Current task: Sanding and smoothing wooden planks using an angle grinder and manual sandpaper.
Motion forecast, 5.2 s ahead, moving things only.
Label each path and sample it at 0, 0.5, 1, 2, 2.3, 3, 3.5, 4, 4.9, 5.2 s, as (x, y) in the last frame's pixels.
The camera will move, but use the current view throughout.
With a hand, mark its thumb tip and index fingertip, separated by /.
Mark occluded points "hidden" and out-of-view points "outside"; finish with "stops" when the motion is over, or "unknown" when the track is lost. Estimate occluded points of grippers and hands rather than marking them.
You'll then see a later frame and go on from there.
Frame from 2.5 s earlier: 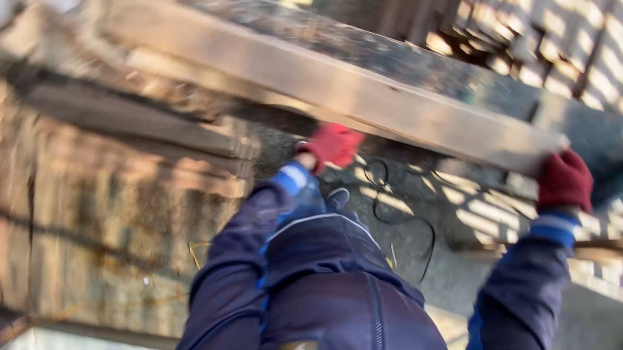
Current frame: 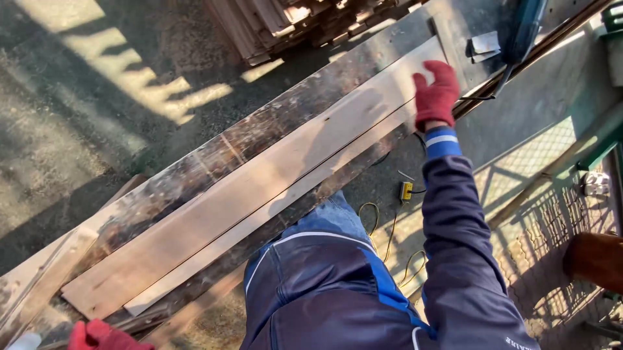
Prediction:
folded grey sandpaper: (484, 46) (422, 60) (303, 129) outside outside outside outside outside outside outside
left hand: (98, 339)/(88, 339) (153, 244)/(145, 239) (146, 225)/(164, 205) outside outside outside outside outside outside outside
right hand: (411, 76)/(422, 64) (430, 61)/(425, 37) unknown

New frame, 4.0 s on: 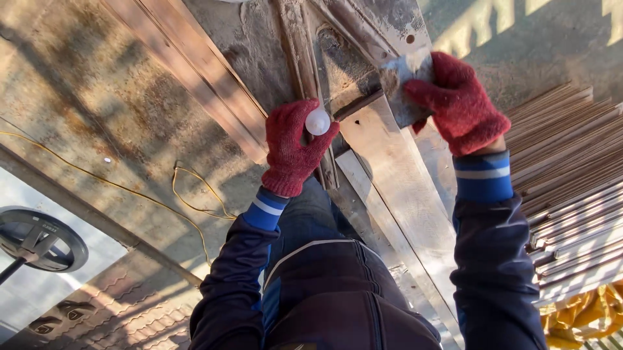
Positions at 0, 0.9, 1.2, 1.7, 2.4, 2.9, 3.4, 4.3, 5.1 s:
folded grey sandpaper: (406, 87) (393, 135) (387, 132) (386, 134) (420, 161) (421, 162) (363, 132) (361, 138) (373, 126)
small white glue bottle with nozzle: (317, 122) (322, 129) (322, 129) (311, 111) (296, 70) (296, 70) (296, 70) (287, 75) (287, 73)
left hand: (337, 127)/(315, 102) (318, 138)/(324, 113) (318, 135)/(322, 112) (322, 119)/(314, 95) (322, 115)/(299, 97) (349, 135)/(366, 106) (311, 104)/(290, 86) (308, 72)/(276, 60) (308, 70)/(277, 57)
right hand: (408, 91)/(401, 75) (388, 131)/(388, 113) (383, 128)/(386, 109) (381, 125)/(383, 109) (413, 155)/(416, 145) (412, 156)/(417, 140) (368, 146)/(367, 116) (369, 152)/(362, 125) (366, 140)/(358, 116)

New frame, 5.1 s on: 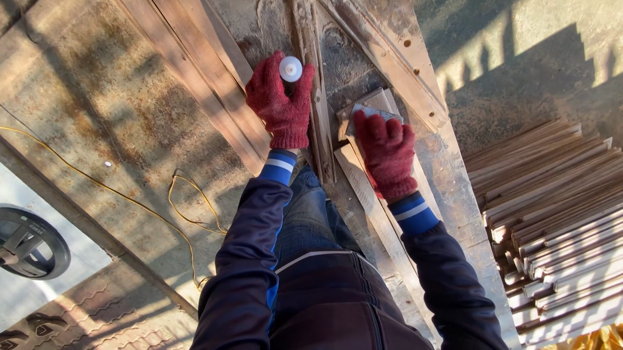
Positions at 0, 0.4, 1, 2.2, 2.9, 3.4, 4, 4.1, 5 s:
folded grey sandpaper: (370, 117) (361, 122) (366, 140) (405, 171) stops
small white glue bottle with nozzle: (290, 69) (291, 69) (279, 83) (332, 118) (339, 108) stops
left hand: (310, 67)/(281, 53) (312, 67)/(282, 53) (306, 81)/(277, 69) (330, 127)/(337, 109) (329, 109)/(337, 99) stops
right hand: (364, 138)/(356, 113) (369, 136)/(365, 110) (371, 153)/(364, 126) (402, 189)/(408, 168) stops

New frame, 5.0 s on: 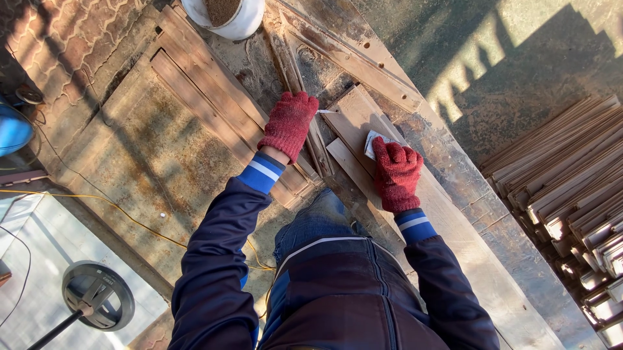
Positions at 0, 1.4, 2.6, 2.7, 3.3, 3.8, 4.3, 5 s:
folded grey sandpaper: (375, 145) (374, 143) (375, 143) (379, 135) (336, 103) (338, 111) (353, 100) (370, 42)
small white glue bottle with nozzle: (314, 111) (315, 110) (313, 110) (310, 110) (270, 94) (272, 95) (272, 95) (273, 102)
left hand: (302, 113)/(309, 102) (303, 113)/(309, 100) (304, 111)/(309, 103) (304, 114)/(308, 103) (287, 92)/(266, 83) (289, 92)/(269, 85) (290, 93)/(268, 85) (296, 101)/(272, 92)
right hand: (382, 162)/(375, 140) (382, 162)/(374, 139) (383, 159)/(376, 137) (384, 149)/(380, 127) (343, 116)/(336, 104) (340, 117)/(336, 105) (352, 112)/(351, 99) (369, 48)/(367, 31)

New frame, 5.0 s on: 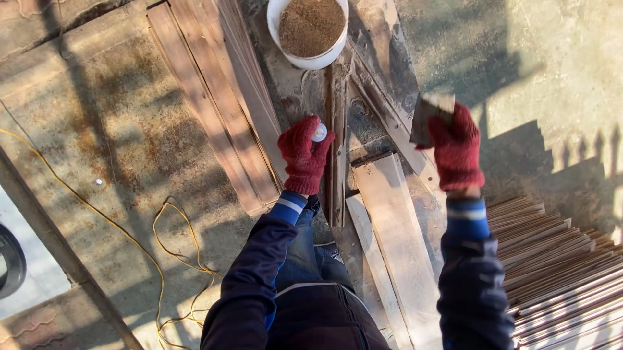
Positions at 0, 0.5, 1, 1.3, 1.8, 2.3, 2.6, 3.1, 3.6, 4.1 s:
folded grey sandpaper: (432, 117) (357, 63) (385, 63) (342, 51) (344, 59) (358, 96) (348, 94) (368, 121) (377, 172) (378, 170)
small white glue bottle with nozzle: (317, 132) (315, 136) (309, 118) (309, 118) (309, 118) (309, 118) (307, 122) (305, 125) (299, 119) (298, 118)
left hand: (334, 134)/(317, 119) (333, 140)/(307, 124) (371, 86)/(325, 75) (352, 81)/(314, 51) (363, 104)/(335, 68) (320, 138)/(290, 114) (316, 129)/(296, 107) (313, 127)/(293, 106) (310, 119)/(283, 99) (310, 118)/(283, 98)
right hand: (431, 122)/(433, 104) (363, 62)/(361, 47) (386, 59)/(386, 45) (350, 51)/(346, 36) (353, 64)/(349, 46) (359, 102)/(365, 86) (350, 92)/(354, 78) (373, 119)/(371, 106) (378, 169)/(377, 158) (381, 167)/(381, 155)

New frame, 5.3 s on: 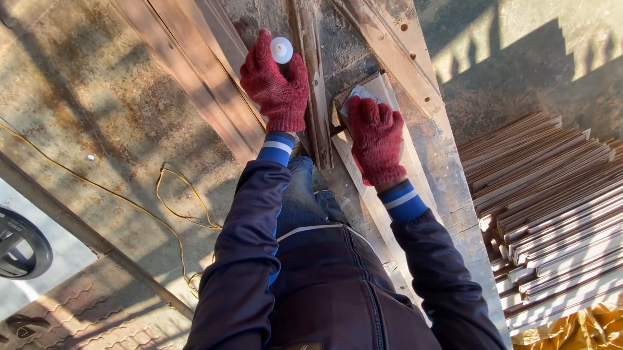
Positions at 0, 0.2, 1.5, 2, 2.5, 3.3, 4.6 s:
folded grey sandpaper: (358, 101) (358, 98) (353, 106) (343, 81) (354, 67) (356, 82) (366, 66)
right hand: (353, 127)/(353, 98) (355, 122)/(352, 96) (350, 127)/(342, 105) (348, 113)/(336, 89) (358, 100)/(353, 77) (353, 113)/(346, 91) (362, 101)/(357, 77)

